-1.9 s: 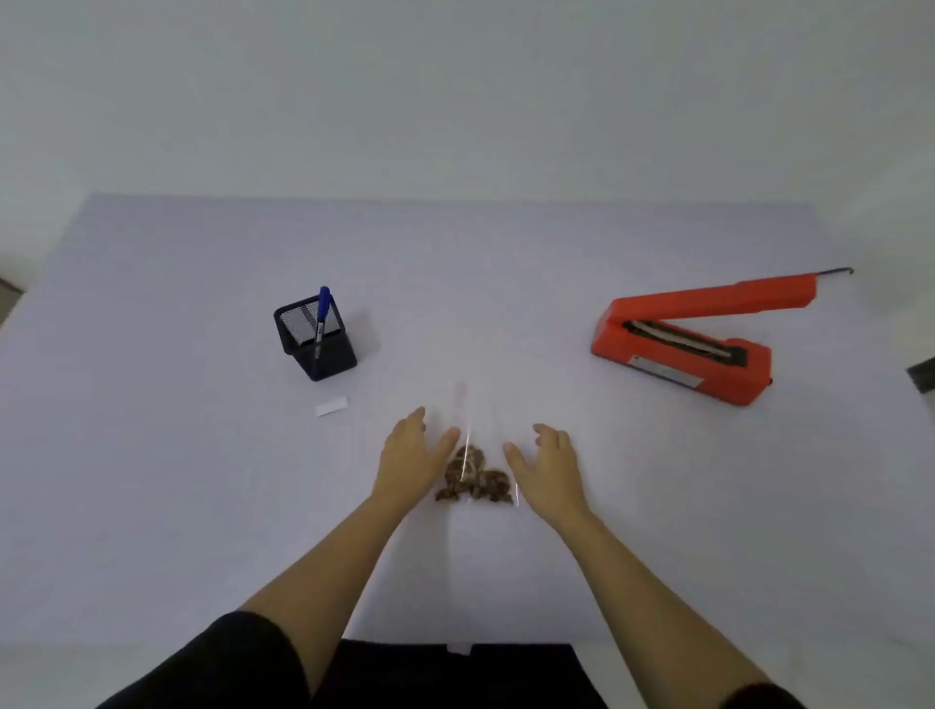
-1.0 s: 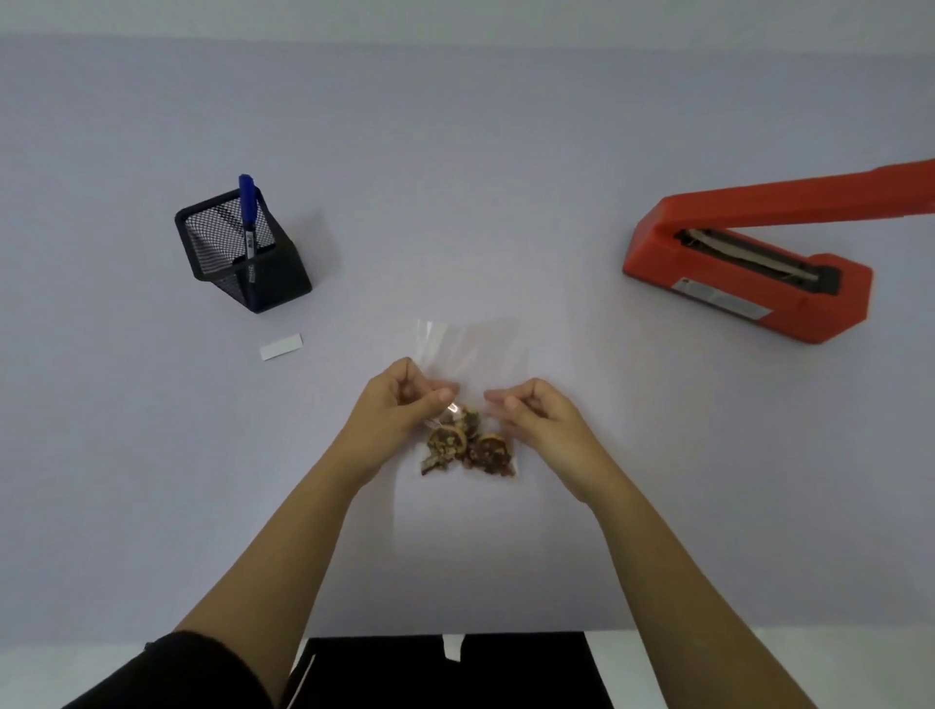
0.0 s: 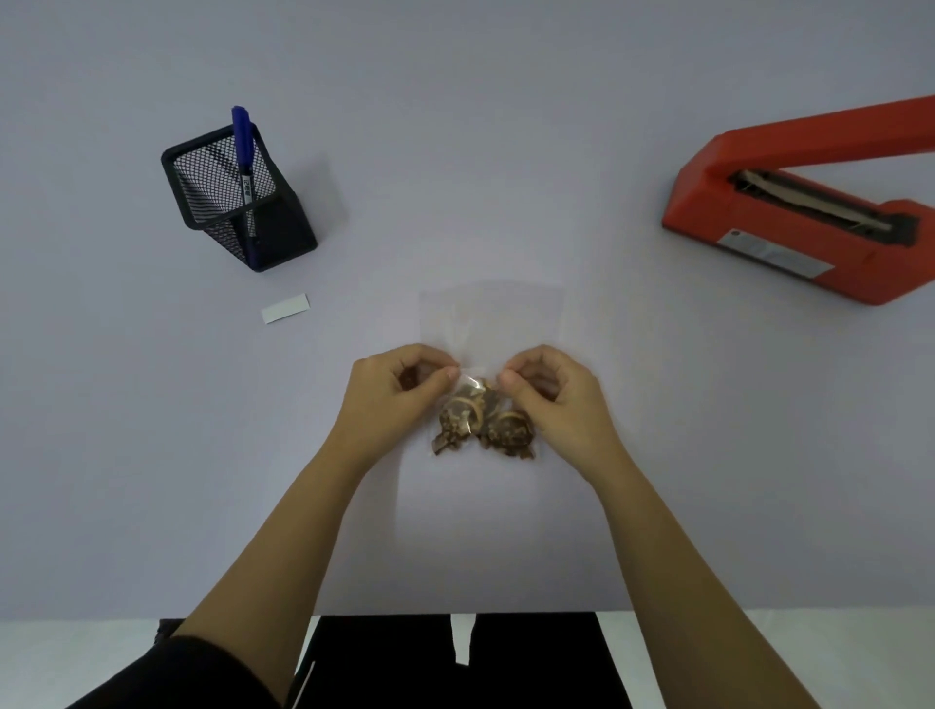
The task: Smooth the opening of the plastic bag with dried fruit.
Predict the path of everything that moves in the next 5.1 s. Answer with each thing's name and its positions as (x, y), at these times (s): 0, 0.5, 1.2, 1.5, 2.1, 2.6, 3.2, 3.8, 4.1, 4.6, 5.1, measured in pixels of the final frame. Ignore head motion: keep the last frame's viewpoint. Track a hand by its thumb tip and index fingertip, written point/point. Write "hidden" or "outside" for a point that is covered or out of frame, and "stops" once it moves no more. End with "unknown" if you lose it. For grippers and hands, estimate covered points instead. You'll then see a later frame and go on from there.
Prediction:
left hand: (455, 373)/(458, 371) (465, 372)/(451, 376) (458, 376)/(459, 368) (452, 371)/(451, 363) (458, 366)/(418, 323) (481, 354)/(470, 361) (450, 356)/(440, 362) (446, 356)/(472, 349) (453, 354)/(475, 312) (445, 370)/(459, 359) (452, 360)/(446, 298)
right hand: (499, 375)/(506, 375) (491, 390)/(499, 355) (494, 382)/(494, 369) (499, 378)/(491, 363) (502, 372)/(547, 321) (491, 358)/(500, 359) (507, 362)/(513, 366) (514, 359)/(494, 343) (516, 358)/(499, 317) (513, 360)/(500, 335) (510, 359)/(524, 295)

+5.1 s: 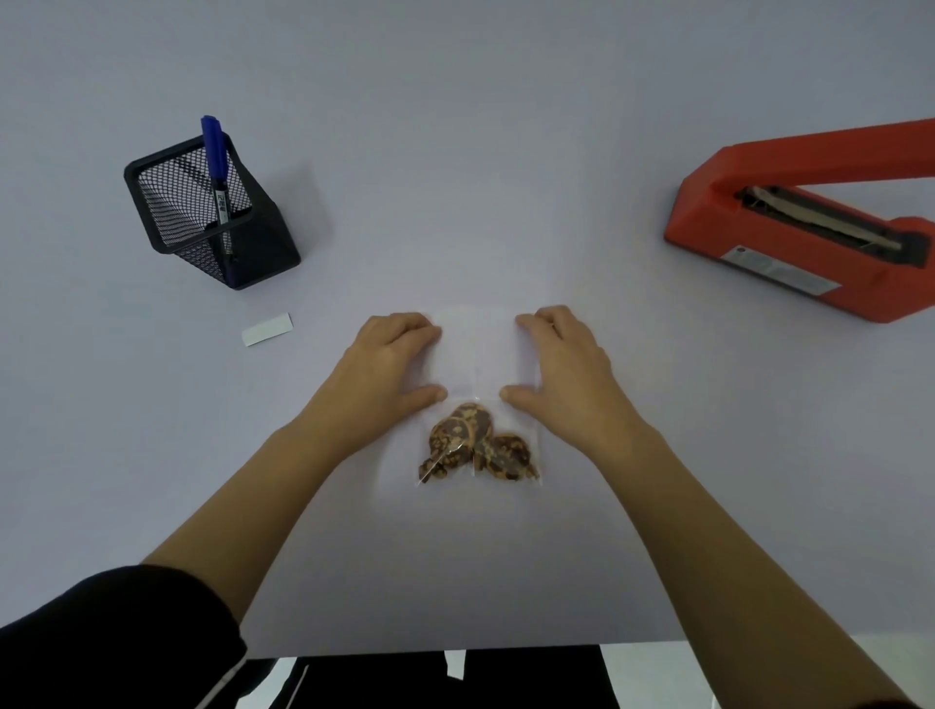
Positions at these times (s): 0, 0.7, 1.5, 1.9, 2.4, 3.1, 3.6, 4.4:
left hand: (443, 385)/(436, 318) (444, 382)/(469, 335) (432, 390)/(467, 386) (443, 403)/(467, 387) (468, 388)/(461, 382) (464, 381)/(467, 329) (464, 383)/(437, 328) (472, 377)/(454, 311)
right hand: (503, 383)/(518, 314) (505, 382)/(490, 326) (507, 384)/(496, 356) (505, 387)/(477, 377) (481, 385)/(486, 389) (480, 386)/(489, 336) (481, 385)/(520, 311) (520, 353)/(531, 314)

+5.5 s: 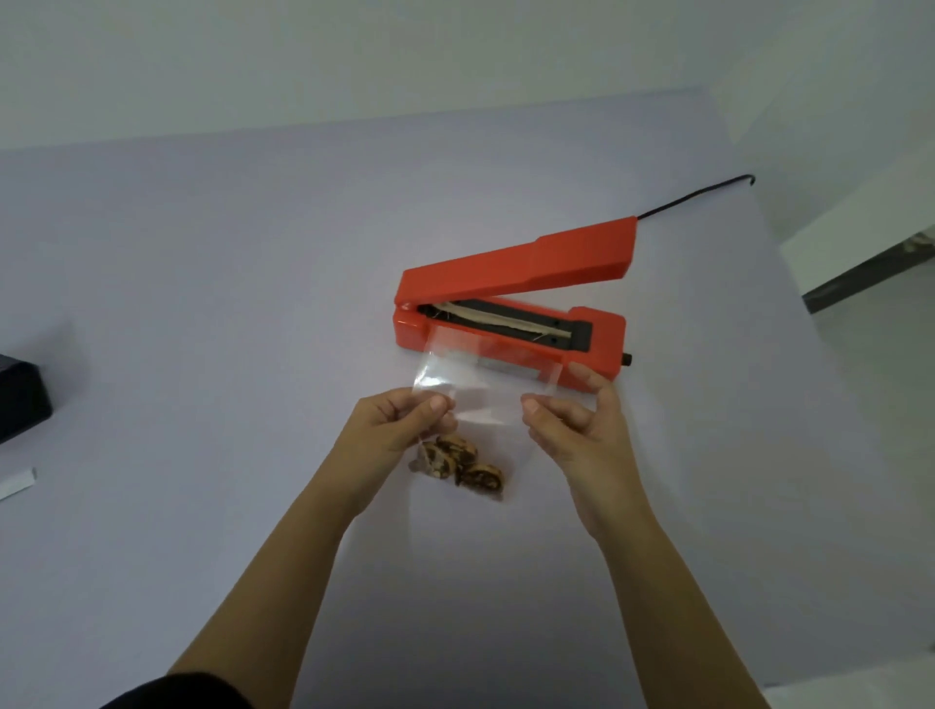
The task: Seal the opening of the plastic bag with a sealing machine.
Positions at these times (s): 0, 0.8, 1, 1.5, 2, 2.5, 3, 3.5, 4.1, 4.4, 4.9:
clear plastic bag of dried fruit: (476, 424) (498, 391) stops
red heat sealer with hinged arm: (511, 307) (511, 307) (511, 307) (511, 307) (511, 307) (511, 307) (509, 324) stops
left hand: (445, 397)/(458, 407) (455, 360)/(467, 379) (455, 360)/(466, 381) (451, 357)/(464, 376) stops
right hand: (528, 401)/(566, 362) (563, 357)/(585, 354) (560, 352)/(590, 350) (557, 352)/(585, 358) (563, 350)/(595, 361) (626, 197)/(623, 122) (593, 319)/(600, 275) (589, 326)/(601, 283) stops

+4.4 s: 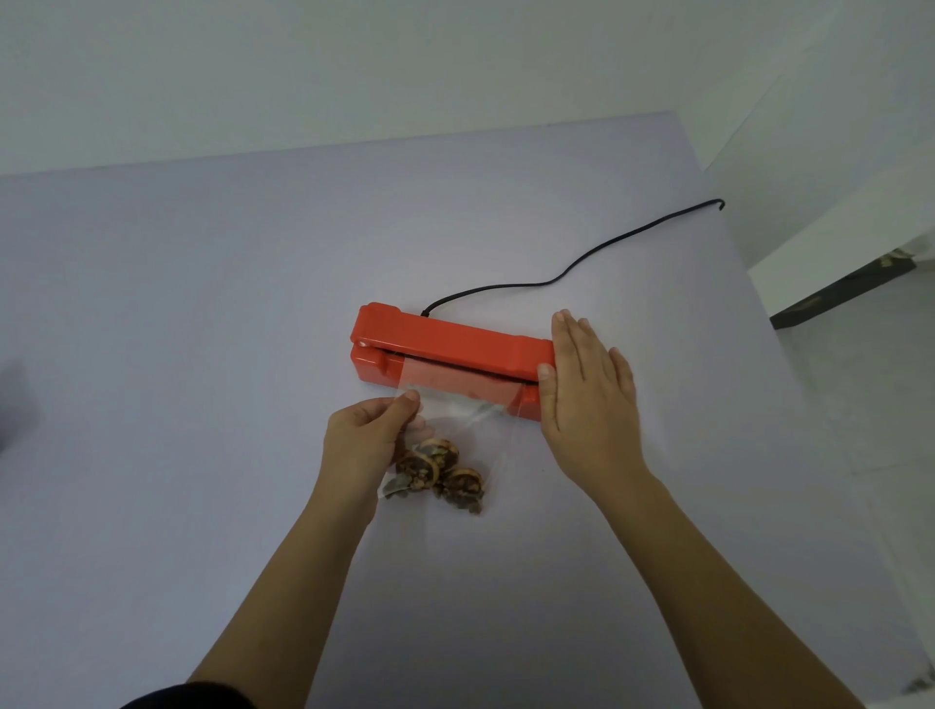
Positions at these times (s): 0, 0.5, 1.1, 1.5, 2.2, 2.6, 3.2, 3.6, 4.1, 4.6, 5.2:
red heat sealer with hinged arm: (469, 355) (469, 355) (469, 355) (470, 355) (477, 355) (457, 337) (428, 341) stops
left hand: (415, 390)/(425, 410) (414, 391)/(426, 408) (415, 390)/(425, 410) (414, 390)/(426, 409) (416, 395)/(428, 408) (415, 394)/(421, 417) (411, 405)/(390, 369) (413, 402)/(414, 341) (414, 397)/(418, 339) (416, 398)/(425, 340) (413, 397)/(425, 340)
right hand: (546, 362)/(562, 316) (546, 364)/(563, 317) (548, 363)/(563, 320) (549, 364)/(564, 317) (540, 357)/(570, 284) (442, 284)/(494, 164) (491, 237)/(510, 209) (506, 401)/(533, 418) (509, 380)/(504, 403) (512, 379)/(509, 388) (508, 383)/(505, 374)

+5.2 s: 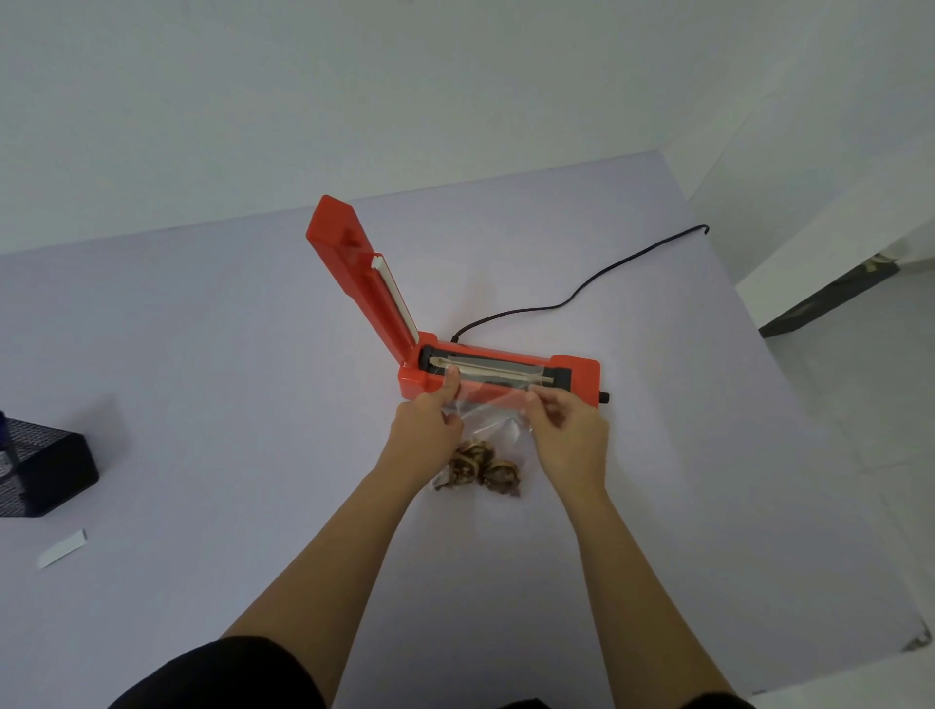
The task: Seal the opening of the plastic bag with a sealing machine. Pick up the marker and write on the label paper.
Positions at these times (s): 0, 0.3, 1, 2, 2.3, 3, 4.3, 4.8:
clear plastic bag of dried fruit: (489, 431) (489, 431) (486, 427) (463, 441) (409, 490) (263, 554) stops
blue marker: (6, 441) (6, 441) (6, 441) (6, 441) (6, 441) (6, 441) outside outside
left hand: (450, 408)/(457, 360) (447, 409)/(456, 361) (445, 407)/(452, 362) (411, 435)/(396, 386) (360, 484)/(343, 447) (208, 524)/(199, 508) outside outside
right hand: (531, 392)/(527, 385) (525, 389)/(524, 388) (505, 385)/(498, 379) (469, 421)/(462, 408) (437, 453)/(436, 438) (298, 481)/(327, 440) outside outside

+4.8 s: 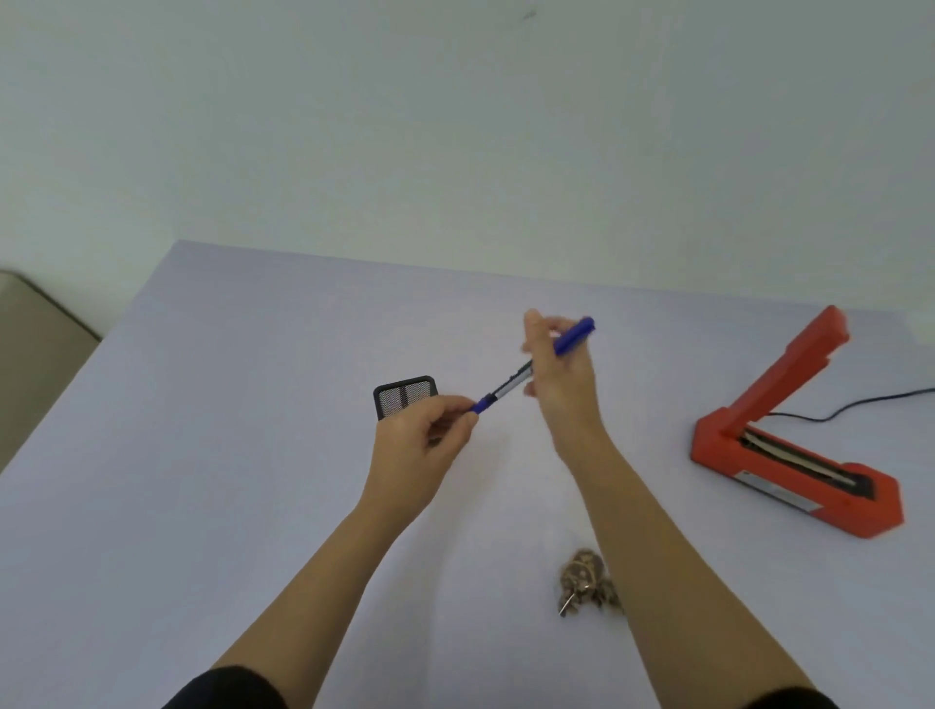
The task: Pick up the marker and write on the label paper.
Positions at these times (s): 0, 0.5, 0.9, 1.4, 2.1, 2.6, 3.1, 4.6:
blue marker: (532, 367) (546, 374) (537, 403) (488, 486) (455, 480) (453, 484) stops
small blue marker cap: (479, 406) (501, 417) (369, 481) (314, 508) stops
left hand: (470, 416)/(478, 407) (494, 417)/(502, 442) (372, 486)/(371, 481) (322, 515)/(305, 488) (407, 507)/(400, 492) (405, 495)/(403, 495) stops
right hand: (526, 321)/(524, 339) (540, 345)/(525, 382) (531, 364)/(506, 402) (453, 452)/(454, 482) (427, 454)/(432, 481) (423, 458)/(430, 487) (424, 463)/(431, 493) (419, 467)/(425, 492)

